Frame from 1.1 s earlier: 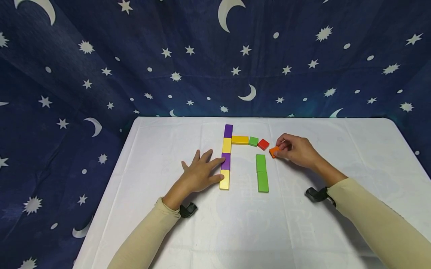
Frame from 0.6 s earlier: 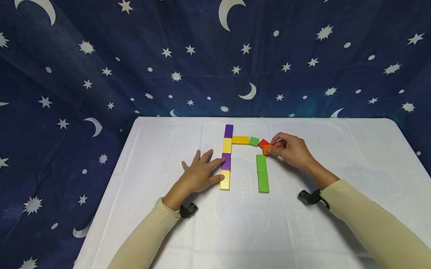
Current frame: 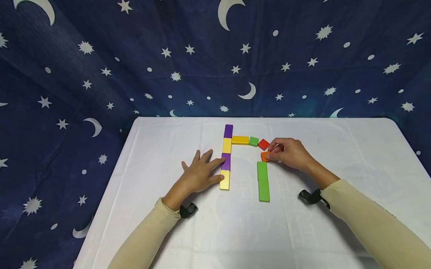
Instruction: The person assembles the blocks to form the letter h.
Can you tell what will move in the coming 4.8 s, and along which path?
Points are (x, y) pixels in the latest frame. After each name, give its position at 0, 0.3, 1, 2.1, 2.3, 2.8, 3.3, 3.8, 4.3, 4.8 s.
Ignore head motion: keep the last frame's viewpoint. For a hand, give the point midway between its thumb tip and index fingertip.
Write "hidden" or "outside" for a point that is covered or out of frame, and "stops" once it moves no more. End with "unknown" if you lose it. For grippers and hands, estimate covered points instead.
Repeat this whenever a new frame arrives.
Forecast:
right hand: (270, 155) (271, 153) (271, 155) (271, 155) (271, 154) (271, 153) (264, 168) (265, 170) (268, 169) (270, 167)

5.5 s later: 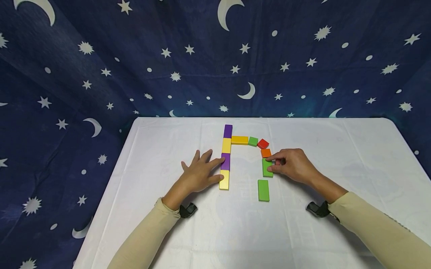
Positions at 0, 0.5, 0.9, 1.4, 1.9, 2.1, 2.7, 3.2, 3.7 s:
right hand: (270, 167) (271, 166) (267, 182) (269, 187) (270, 190) (271, 188) stops

